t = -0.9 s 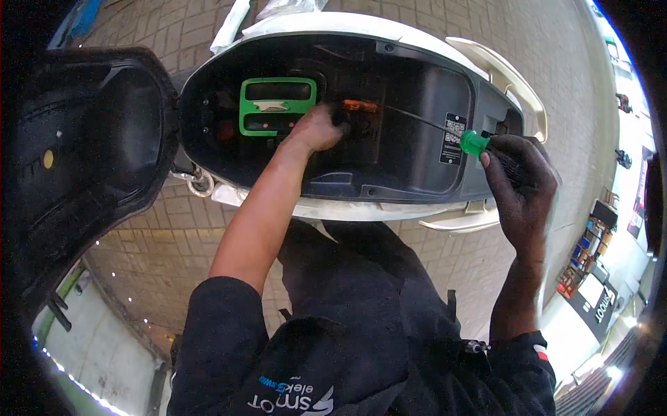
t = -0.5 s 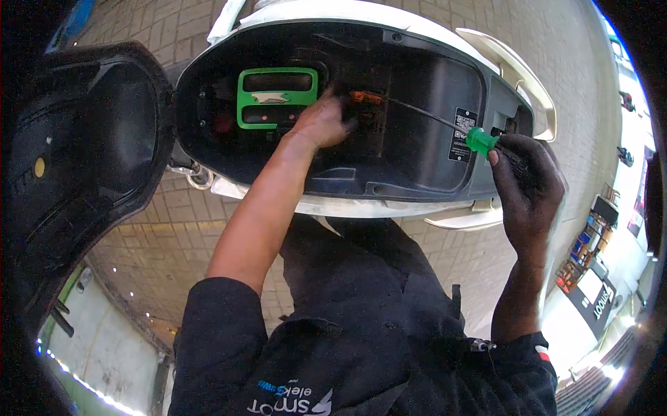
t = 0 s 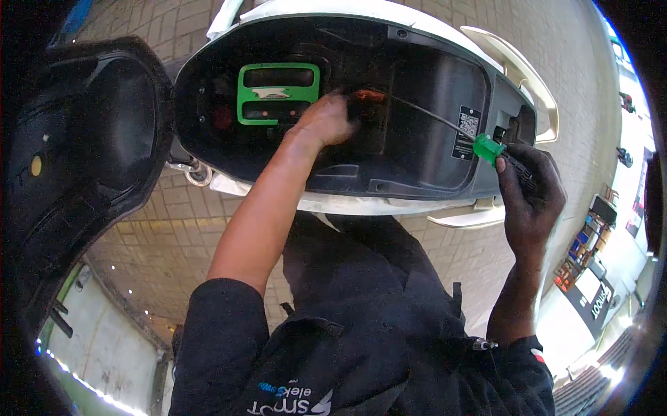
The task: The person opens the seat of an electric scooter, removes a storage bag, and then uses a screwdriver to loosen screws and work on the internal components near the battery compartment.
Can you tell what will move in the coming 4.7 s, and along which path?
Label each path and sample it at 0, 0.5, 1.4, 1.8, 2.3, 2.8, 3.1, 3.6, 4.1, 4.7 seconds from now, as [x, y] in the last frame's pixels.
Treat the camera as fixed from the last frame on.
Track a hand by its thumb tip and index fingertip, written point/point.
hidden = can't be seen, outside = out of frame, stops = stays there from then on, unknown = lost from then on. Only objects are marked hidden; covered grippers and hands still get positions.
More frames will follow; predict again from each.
long screwdriver with green and black handle: [482, 145] [481, 148] [405, 62] [430, 69] [458, 76] [458, 76] [453, 77] [466, 85] [463, 81] [477, 96]
left hand: [355, 122]/[349, 100] [359, 122]/[349, 107] [377, 67]/[391, 78] [400, 57]/[401, 64] [428, 61]/[433, 72] [426, 62]/[434, 72] [420, 63]/[430, 77] [426, 66]/[437, 80] [399, 109]/[398, 111] [365, 102]/[360, 102]
right hand: [503, 163]/[512, 150] [501, 166]/[511, 152] [459, 68]/[478, 58] [476, 84]/[472, 56] [498, 88]/[468, 34] [508, 104]/[503, 83] [491, 99]/[497, 43] [517, 119]/[517, 83] [508, 76]/[508, 50] [505, 101]/[516, 73]

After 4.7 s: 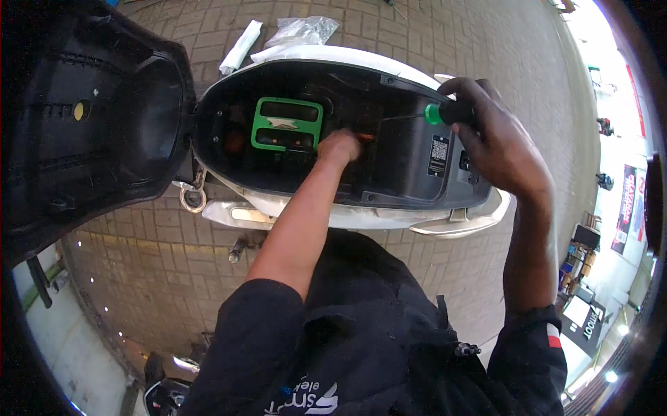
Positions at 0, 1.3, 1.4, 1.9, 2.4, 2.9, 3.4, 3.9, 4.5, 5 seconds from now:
long screwdriver with green and black handle: [431, 113] [442, 124] [416, 120] [432, 129] [401, 131] [425, 218] [269, 280] [226, 248] [199, 194] [181, 191]
left hand: [350, 139]/[345, 139] [343, 132]/[342, 133] [334, 133]/[332, 134] [343, 124]/[343, 126] [336, 124]/[338, 127] [267, 113]/[267, 128] [199, 189]/[204, 186] [200, 216]/[211, 213] [191, 200]/[185, 191] [187, 195]/[180, 185]
right hand: [450, 112]/[458, 94] [459, 128]/[469, 103] [445, 122]/[453, 97] [448, 130]/[461, 105] [422, 144]/[426, 130] [438, 277]/[438, 272] [309, 289]/[309, 277] [247, 269]/[247, 259] [244, 282]/[245, 271] [246, 276]/[246, 265]

